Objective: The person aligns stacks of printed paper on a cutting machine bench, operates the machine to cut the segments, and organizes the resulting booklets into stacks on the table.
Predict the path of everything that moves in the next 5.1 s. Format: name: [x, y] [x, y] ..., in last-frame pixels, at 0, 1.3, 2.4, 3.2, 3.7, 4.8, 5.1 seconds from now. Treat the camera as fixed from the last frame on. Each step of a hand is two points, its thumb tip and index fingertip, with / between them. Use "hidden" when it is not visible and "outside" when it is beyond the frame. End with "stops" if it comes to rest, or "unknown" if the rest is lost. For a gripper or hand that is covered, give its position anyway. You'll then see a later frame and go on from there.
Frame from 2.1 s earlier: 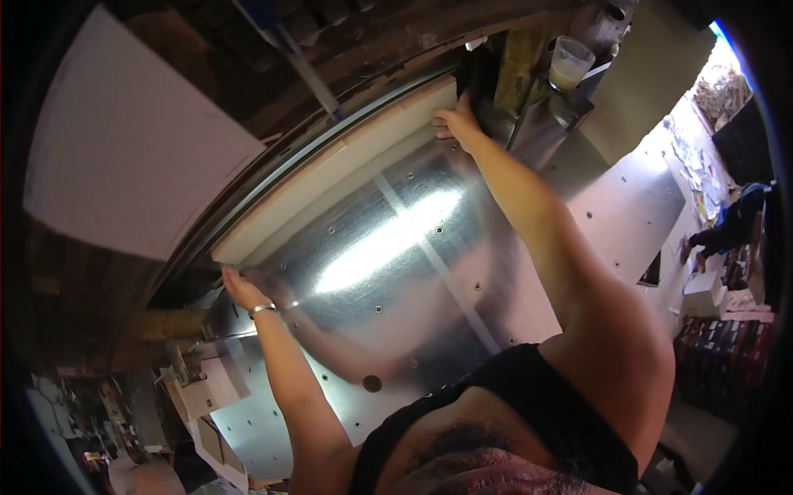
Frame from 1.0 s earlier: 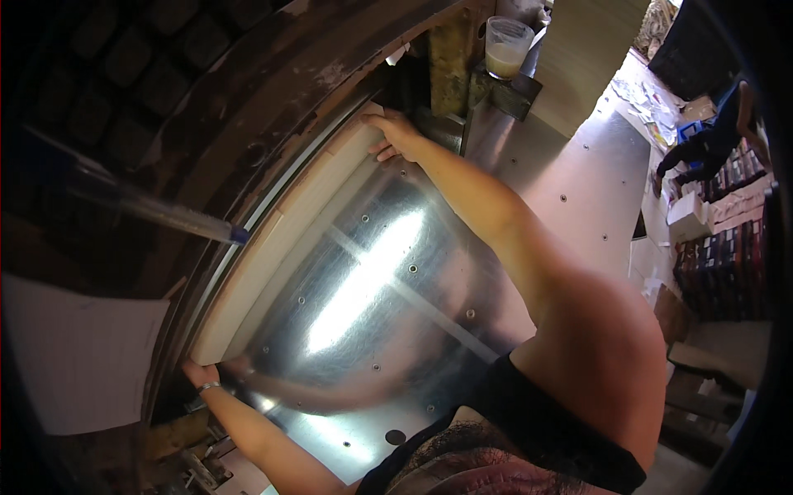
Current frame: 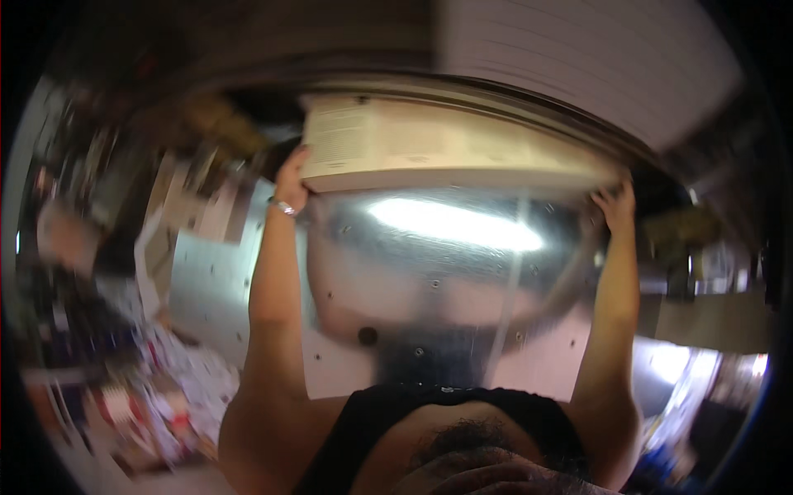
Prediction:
stack of cream printed booklets: [337, 142] [319, 341] [362, 411] [354, 405] [440, 414] [403, 358] [405, 357]
stack of cream printed booklets: [415, 142] [391, 370] [435, 413] [442, 412] [442, 412] [403, 399] [408, 399]
stack of cream printed booklets: [496, 151] [473, 378] [506, 402] [511, 434] stops
stack of cream printed booklets: [558, 163] [533, 404] [567, 437] outside outside outside outside
stack of cream printed booklets: [601, 177] [588, 387] [613, 387] [647, 414] [594, 397] [578, 390] [596, 410]
left hand: [305, 149]/[314, 141] [281, 358]/[289, 337] [301, 367]/[315, 352] [282, 442]/[298, 417] [388, 433]/[401, 412] [351, 391]/[376, 373] [347, 390]/[370, 373]
right hand: [623, 173]/[616, 165] [580, 406]/[588, 391] [615, 414]/[613, 395] [635, 468]/[644, 444] [600, 452]/[600, 428] [580, 453]/[570, 411] [596, 458]/[597, 420]

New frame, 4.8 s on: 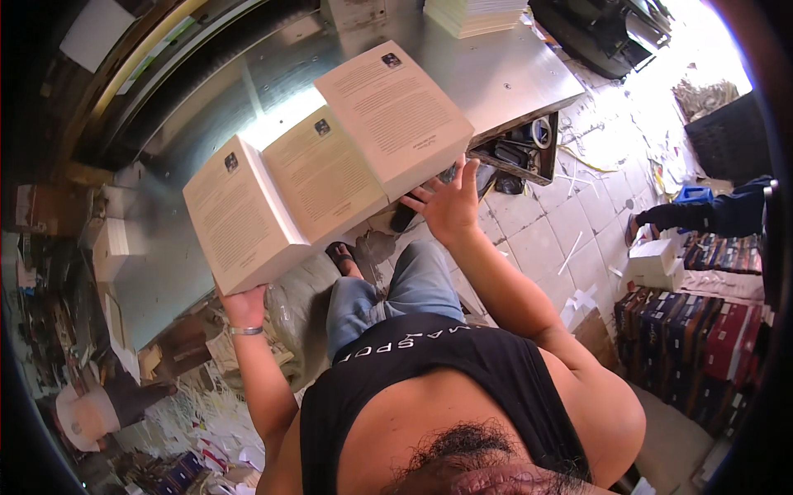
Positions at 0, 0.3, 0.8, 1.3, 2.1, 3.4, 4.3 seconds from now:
stack of cream printed booklets: [235, 213] [236, 212] [229, 225] [228, 219] [222, 218] [301, 179] [307, 177]
stack of cream printed booklets: [275, 256] [281, 255] [259, 268] [257, 264] [245, 270] [346, 228] [360, 224]
stack of cream printed booklets: [322, 176] [322, 176] [322, 176] [322, 176] [322, 176] [444, 133] [584, 40]
stack of cream printed booklets: [415, 173] [417, 159] [439, 154] [453, 137] [507, 79] [539, 90] [539, 90]
stack of cream printed booklets: [394, 111] [441, 110] [471, 119] [488, 109] [539, 56] [559, 67] [559, 67]
left hand: [214, 264]/[233, 244] [213, 267]/[228, 246] [214, 271]/[227, 252] [210, 265]/[226, 246] [223, 264]/[235, 246] [270, 240]/[289, 217] [283, 240]/[294, 219]
right hand: [483, 157]/[448, 150] [523, 153]/[496, 138] [533, 163]/[498, 145] [538, 154]/[515, 135] [572, 105]/[548, 96] [486, 164]/[478, 152] [623, 60]/[606, 69]

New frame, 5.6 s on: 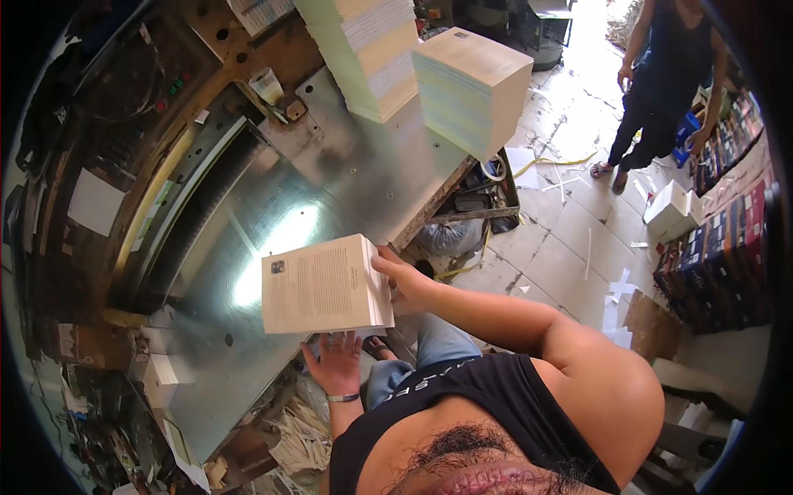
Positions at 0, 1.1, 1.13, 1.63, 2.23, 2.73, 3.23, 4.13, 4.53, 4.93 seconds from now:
stack of cream printed booklets: [320, 285] outside outside outside outside outside hidden hidden hidden hidden
stack of cream printed booklets: [379, 287] [484, 31] [483, 32] [469, 29] [453, 40] [453, 40] hidden hidden hidden hidden
left hand: [299, 344]/[327, 325] [418, 6]/[416, 21] [418, 4]/[417, 20] [346, 185]/[332, 170] [430, 445]/[433, 452] [401, 406]/[406, 413] [391, 397]/[400, 404] [328, 354]/[324, 354] [321, 352]/[316, 349] [321, 352]/[317, 350]
right hand: [368, 258]/[370, 248] outside/[530, 2] outside/[528, 2] outside/[523, 7] [354, 241]/[353, 175] [371, 257]/[352, 210] [372, 262]/[362, 211] [365, 250]/[345, 215] [363, 255]/[349, 214] [358, 254]/[347, 214]

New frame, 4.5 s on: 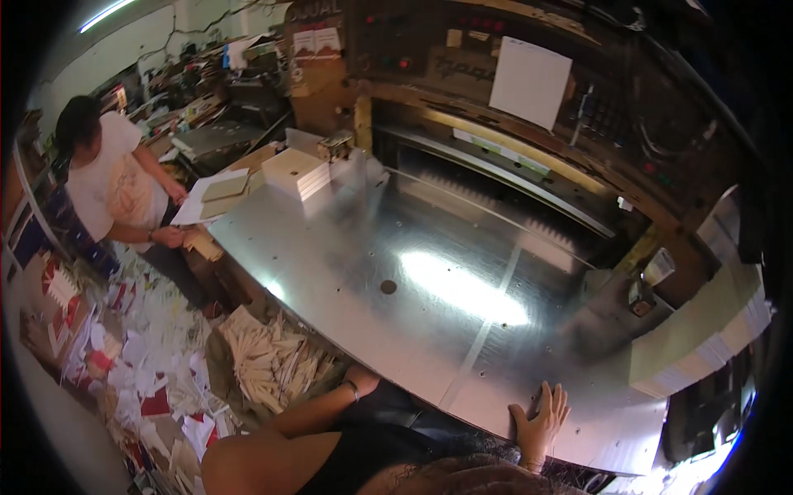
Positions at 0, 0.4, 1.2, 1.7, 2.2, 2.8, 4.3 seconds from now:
left hand: [384, 368]/[384, 360] [383, 367]/[381, 358] [382, 372]/[376, 367] [382, 373]/[374, 367] [383, 376]/[373, 369] [410, 374]/[428, 386] [374, 358]/[383, 362]

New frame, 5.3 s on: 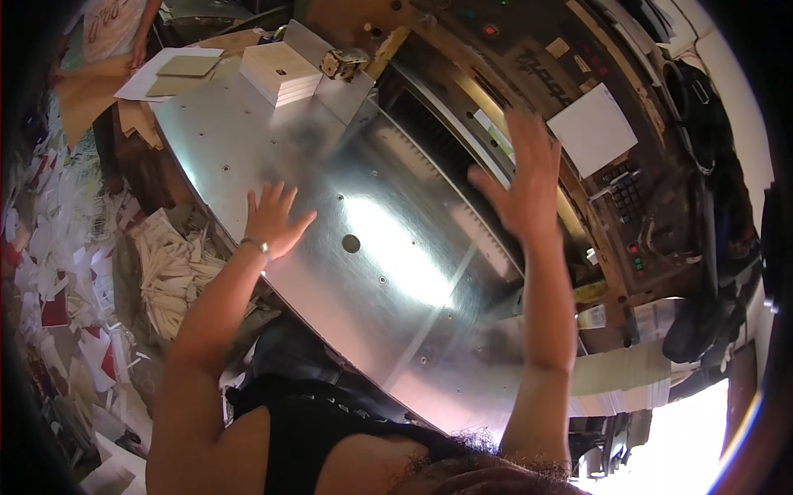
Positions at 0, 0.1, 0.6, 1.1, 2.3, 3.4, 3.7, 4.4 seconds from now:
bundle of white books with picture covers: [660, 377] [660, 377] [660, 377] [660, 377] [649, 380] [626, 449] [519, 450] [440, 430]
left hand: [311, 217]/[295, 185] [314, 219]/[293, 183] [309, 216]/[293, 181] [290, 210]/[278, 177] [276, 193]/[266, 166] [296, 197]/[290, 169] [424, 386]/[431, 374] [433, 417]/[416, 413]
right hand: [477, 168]/[514, 112] [471, 98]/[505, 44] [487, 15]/outside [597, 247]/[636, 216] [638, 398]/[660, 419] [595, 472]/[617, 486] [496, 472]/[502, 460] [467, 494]/[448, 456]

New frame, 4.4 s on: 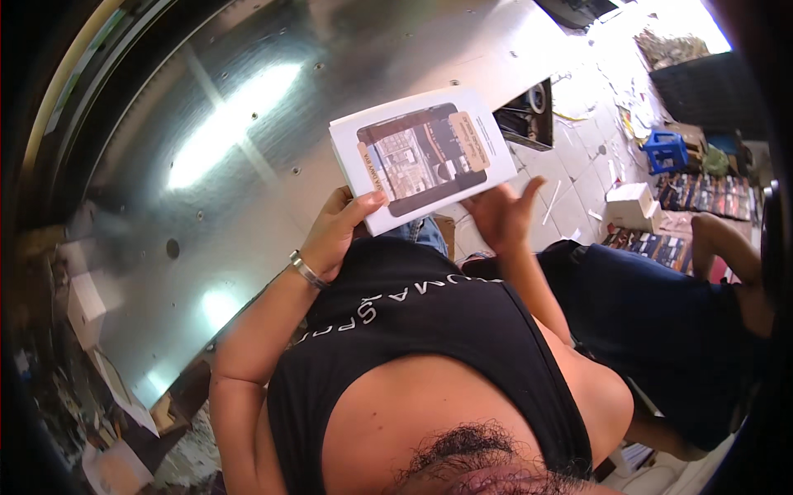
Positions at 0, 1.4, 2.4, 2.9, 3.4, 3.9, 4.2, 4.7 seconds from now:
bundle of white books with picture covers: [421, 158] [299, 185] [264, 217] [247, 219] [250, 193] [253, 197] [263, 187] [269, 176]
left hand: [374, 189]/[377, 188] [278, 249]/[229, 212] [280, 246]/[225, 211] [259, 259]/[196, 222] [245, 285]/[163, 231] [241, 279]/[186, 271] [252, 274]/[211, 263] [261, 267]/[239, 259]
right hand: [541, 173]/[474, 152] [355, 186]/[332, 120] [298, 218]/[221, 190] [297, 202]/[225, 163] [317, 215]/[301, 196] [322, 221]/[304, 203] [324, 215]/[311, 205] [329, 212]/[319, 211]

